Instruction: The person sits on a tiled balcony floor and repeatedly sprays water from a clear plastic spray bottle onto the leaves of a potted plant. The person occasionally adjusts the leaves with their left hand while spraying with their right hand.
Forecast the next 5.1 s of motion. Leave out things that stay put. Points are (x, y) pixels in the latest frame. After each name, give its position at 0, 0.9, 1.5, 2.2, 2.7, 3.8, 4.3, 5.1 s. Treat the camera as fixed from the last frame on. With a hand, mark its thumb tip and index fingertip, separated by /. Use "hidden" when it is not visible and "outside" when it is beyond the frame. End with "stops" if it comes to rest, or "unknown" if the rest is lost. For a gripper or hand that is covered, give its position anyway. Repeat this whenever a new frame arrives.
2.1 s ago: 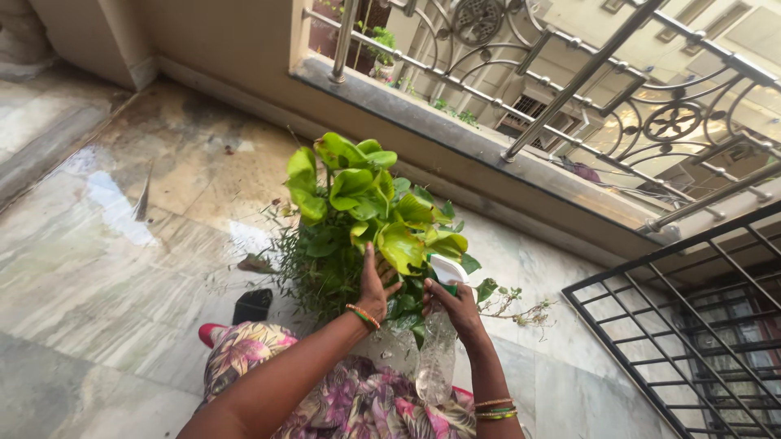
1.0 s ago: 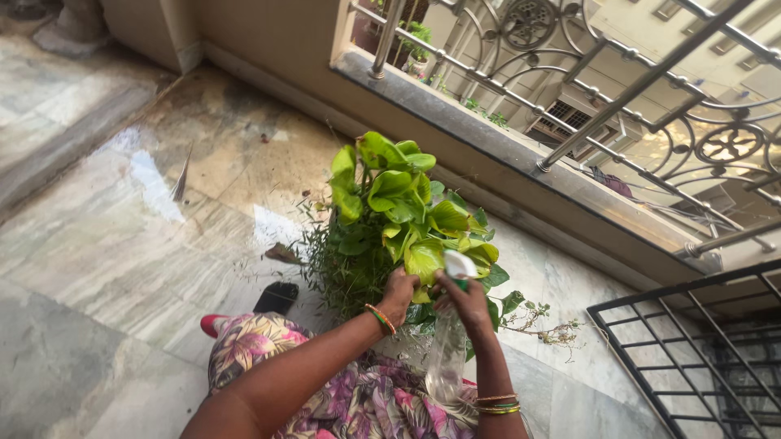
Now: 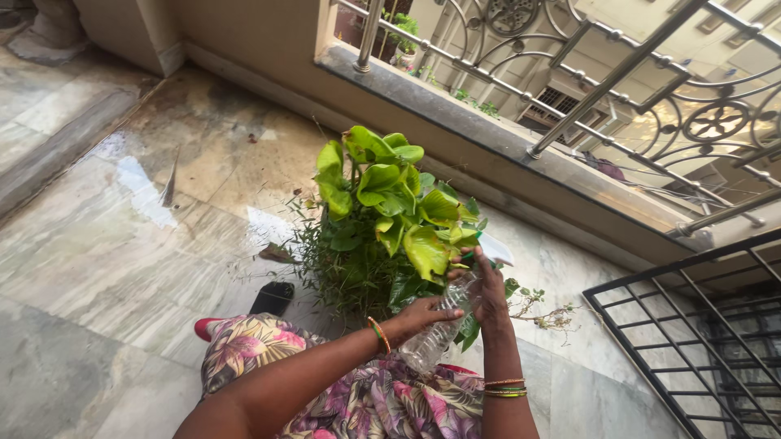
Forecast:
clear plastic spray bottle: (447, 310) (436, 320) (443, 328) (400, 287) (350, 239) (392, 263) (407, 285) (477, 297)
left hand: (459, 314)/(460, 310) (409, 255)/(413, 256) (409, 258)/(411, 253) (323, 177)/(303, 160) (299, 183)/(298, 160) (318, 187)/(284, 164) (371, 213)/(369, 180) (433, 248)/(436, 221)
right hand: (478, 250)/(464, 249) (428, 286)/(423, 278) (431, 290)/(423, 282) (398, 247)/(383, 232) (329, 189)/(321, 203) (388, 214)/(382, 211) (409, 241)/(402, 239) (477, 258)/(475, 249)

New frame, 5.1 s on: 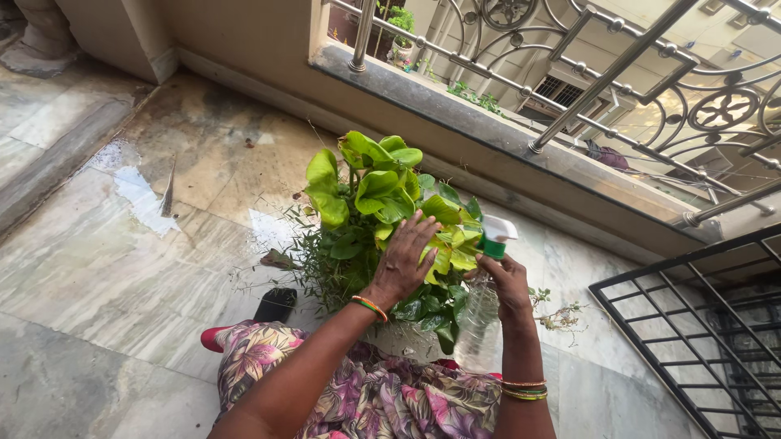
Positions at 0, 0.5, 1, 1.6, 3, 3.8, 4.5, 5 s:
clear plastic spray bottle: (482, 298) (470, 312) (467, 315) (470, 313) (466, 316) (440, 302) (441, 344) (454, 361)
left hand: (435, 251)/(437, 223) (435, 240)/(445, 216) (434, 235)/(442, 224) (434, 248)/(448, 240) (432, 254)/(447, 244) (395, 283)/(398, 279) (383, 292)/(379, 286) (414, 306)/(406, 285)
right hand: (481, 259)/(477, 249) (458, 271)/(456, 269) (455, 270)/(452, 270) (458, 270)/(456, 266) (455, 271)/(455, 268) (430, 268)/(431, 265) (446, 303)/(449, 295) (465, 321)/(460, 310)

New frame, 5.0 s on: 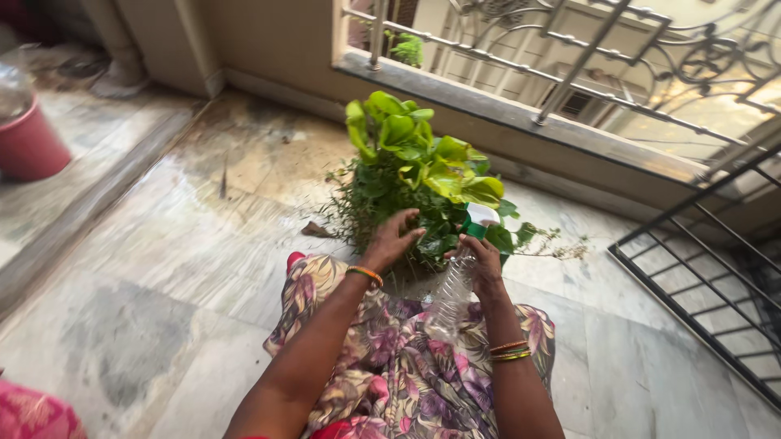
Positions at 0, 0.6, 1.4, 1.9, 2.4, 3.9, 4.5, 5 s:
clear plastic spray bottle: (459, 274) (456, 248) (428, 220) (419, 223) (421, 214) (443, 216) (451, 221) (446, 214)
left hand: (421, 232)/(415, 221) (449, 234)/(449, 225) (417, 169)/(425, 182) (418, 174)/(419, 188) (414, 172)/(418, 178) (431, 173)/(439, 171) (445, 184)/(447, 181) (435, 177)/(442, 172)
right hand: (464, 237)/(461, 234) (452, 209)/(448, 207) (424, 228)/(423, 226) (410, 238)/(423, 230) (412, 238)/(426, 221) (446, 163)/(442, 160) (453, 172)/(450, 176) (445, 176)/(436, 179)

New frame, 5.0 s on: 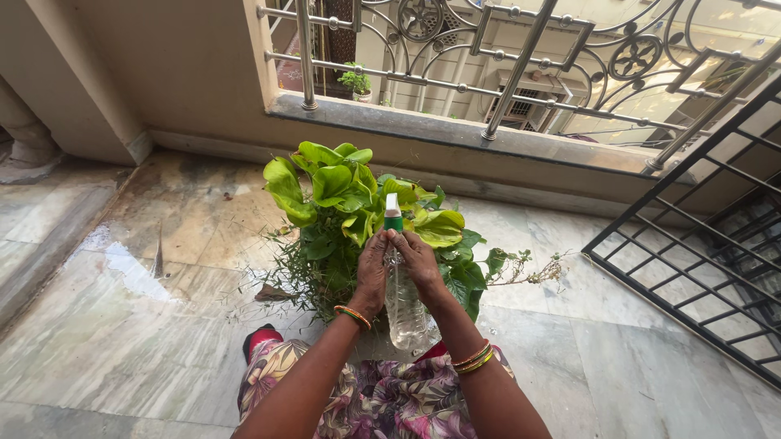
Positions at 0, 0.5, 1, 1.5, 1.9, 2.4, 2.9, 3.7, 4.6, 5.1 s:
clear plastic spray bottle: (402, 273) (404, 277) (403, 284) (403, 289) (395, 284) (398, 286) (436, 286) (431, 308) (432, 310) (422, 303)
left hand: (381, 235)/(390, 224) (378, 236)/(386, 222) (377, 239)/(385, 236) (379, 241)/(391, 236) (375, 238)/(389, 232) (382, 239)/(389, 227) (382, 244)/(369, 246) (374, 250)/(382, 248) (387, 260)/(395, 257) (352, 244)/(360, 247)
right hand: (392, 233)/(384, 234) (390, 233)/(386, 231) (388, 237)/(389, 241) (388, 239)/(391, 240) (386, 238)/(390, 243) (398, 236)/(391, 235) (431, 229)/(411, 228) (415, 257)/(403, 260) (413, 259)/(406, 267) (408, 252)/(392, 253)

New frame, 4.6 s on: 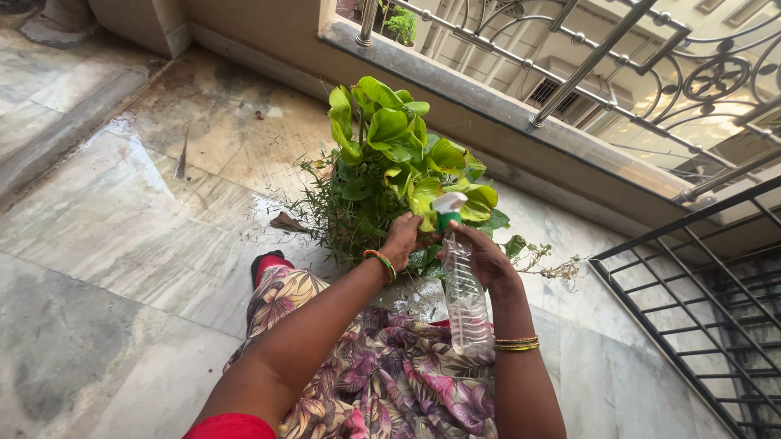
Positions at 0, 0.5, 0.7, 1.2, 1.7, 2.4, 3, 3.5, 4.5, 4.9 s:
clear plastic spray bottle: (461, 277) (457, 268) (438, 267) (418, 249) (407, 241) (379, 237) (422, 251) (452, 274) (459, 279) (463, 274)
left hand: (421, 218)/(429, 217) (392, 193)/(396, 199) (389, 190)/(391, 191) (377, 179)/(384, 173) (334, 167)/(333, 148) (319, 173)/(329, 163) (348, 177)/(334, 157) (358, 175)/(335, 153) (439, 204)/(426, 171) (437, 212)/(432, 188)
right hand: (457, 224)/(445, 230) (458, 216)/(438, 213) (443, 214)/(423, 213) (415, 200)/(409, 207) (410, 193)/(387, 195) (364, 192)/(353, 199) (417, 208)/(407, 205) (462, 223)/(449, 224) (471, 224)/(454, 222) (470, 222)/(455, 224)

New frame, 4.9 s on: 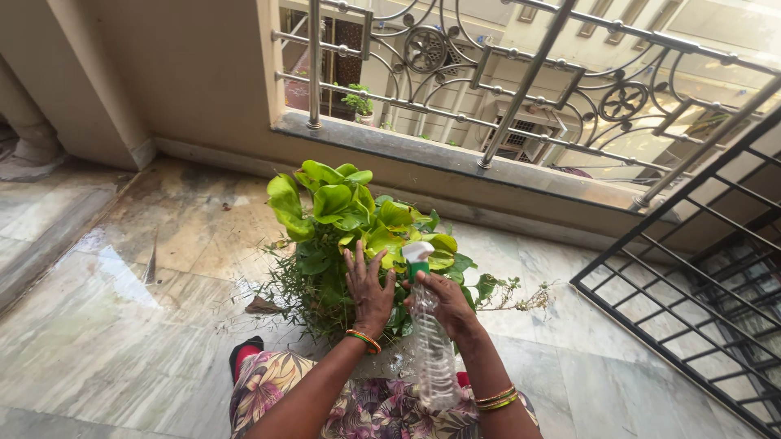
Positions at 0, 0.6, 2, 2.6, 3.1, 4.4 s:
clear plastic spray bottle: (428, 327) (432, 328) (431, 327) (433, 330) (431, 313) (438, 307)
left hand: (393, 272)/(384, 251) (390, 275)/(380, 255) (437, 330)/(440, 336) (451, 349)/(442, 338) (443, 326)/(431, 310) (402, 287)/(400, 287)
right hand: (422, 275)/(412, 279) (419, 278)/(412, 283) (425, 290)/(423, 291) (423, 288)/(421, 289) (428, 276)/(423, 278) (416, 281)/(424, 264)

